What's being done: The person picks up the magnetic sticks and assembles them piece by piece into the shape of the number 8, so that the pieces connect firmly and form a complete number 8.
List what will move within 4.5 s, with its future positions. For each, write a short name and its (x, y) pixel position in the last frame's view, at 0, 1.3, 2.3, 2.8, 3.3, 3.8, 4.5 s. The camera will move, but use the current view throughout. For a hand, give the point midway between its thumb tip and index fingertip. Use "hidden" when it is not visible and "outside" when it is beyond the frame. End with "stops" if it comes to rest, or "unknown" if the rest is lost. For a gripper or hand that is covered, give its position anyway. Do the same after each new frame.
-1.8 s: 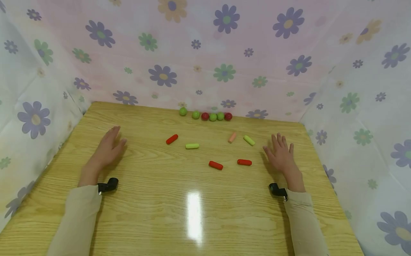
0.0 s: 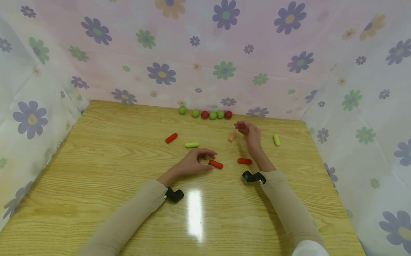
red magnetic stick: (216, 164) (213, 160) (213, 161) (212, 156) (207, 152) (199, 142) (194, 136)
red magnetic ball: (229, 114) (229, 114) (229, 114) (234, 108) (234, 111) (232, 118) (223, 125)
left hand: (219, 162) (215, 158) (216, 158) (214, 155) (209, 152) (201, 144) (196, 136)
right hand: (246, 122) (234, 111) (235, 112) (239, 106) (239, 109) (238, 117) (228, 123)

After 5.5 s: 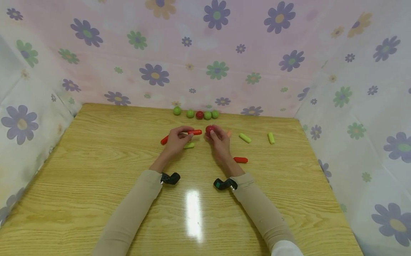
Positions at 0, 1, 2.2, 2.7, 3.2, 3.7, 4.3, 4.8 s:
left hand: (197, 132) (201, 133) (197, 143) (191, 135) (183, 120) (177, 111) (181, 109) (178, 112)

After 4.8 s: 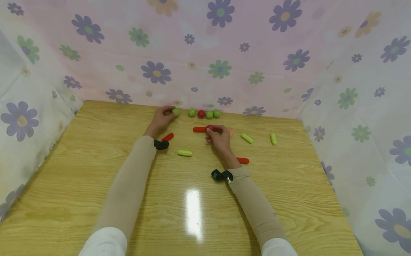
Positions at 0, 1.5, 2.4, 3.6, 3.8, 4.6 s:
green magnetic ball: (175, 112) (190, 121) (188, 128) stops
left hand: (180, 111) (194, 120) (192, 127) stops

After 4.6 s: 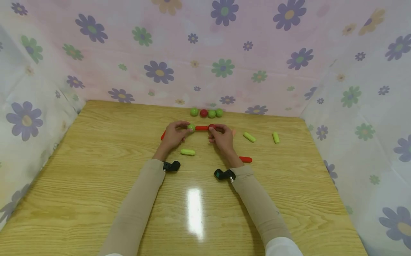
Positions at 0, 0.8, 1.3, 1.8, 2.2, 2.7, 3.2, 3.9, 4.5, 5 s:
light green magnetic stick: (187, 152) (187, 152) (187, 152) (187, 152) (187, 152) (189, 152) (188, 145) (189, 141) (188, 136) (190, 133)
left hand: (195, 128) (195, 125) (193, 126) (193, 134) (195, 145) (195, 153) (194, 145) (192, 141) (193, 135) (194, 132)

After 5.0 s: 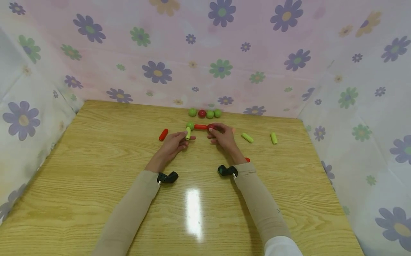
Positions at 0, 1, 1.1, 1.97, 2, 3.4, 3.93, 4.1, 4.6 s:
left hand: (192, 132) (192, 130) (192, 130) (192, 132) (192, 132) (188, 138) (187, 140) stops

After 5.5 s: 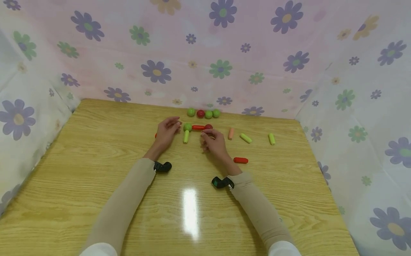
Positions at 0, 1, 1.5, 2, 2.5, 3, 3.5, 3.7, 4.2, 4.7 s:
green magnetic ball: (191, 112) (191, 112) (191, 112) (185, 113) (183, 119) (181, 128) (182, 138) (183, 140) stops
left hand: (183, 121) (193, 108) (196, 110) (189, 111) (187, 117) (185, 127) (186, 138) (187, 140) stops
right hand: (205, 133) (191, 136) (189, 138) (190, 138) (190, 136) stops

